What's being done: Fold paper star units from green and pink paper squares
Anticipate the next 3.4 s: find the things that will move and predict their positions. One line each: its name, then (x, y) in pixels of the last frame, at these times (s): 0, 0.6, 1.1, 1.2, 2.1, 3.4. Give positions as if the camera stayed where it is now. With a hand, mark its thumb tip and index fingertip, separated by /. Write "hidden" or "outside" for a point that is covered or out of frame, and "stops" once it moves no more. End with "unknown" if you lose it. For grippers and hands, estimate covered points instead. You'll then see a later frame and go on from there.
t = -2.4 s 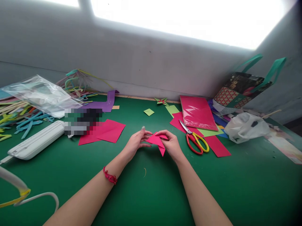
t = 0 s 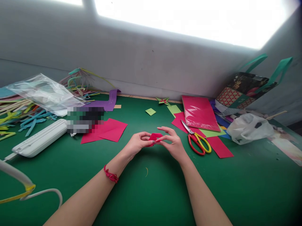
folded pink paper: (156, 137) (157, 133) (157, 133) (157, 133) (156, 134) (162, 130)
left hand: (155, 141)/(154, 137) (154, 135)/(155, 133) (156, 139)/(155, 135) (156, 139)/(155, 135) (156, 140)/(155, 136) (152, 132)/(162, 138)
right hand: (159, 141)/(157, 141) (160, 136)/(159, 135) (159, 135)/(161, 133) (159, 135)/(160, 134) (159, 136)/(158, 137) (166, 132)/(164, 133)

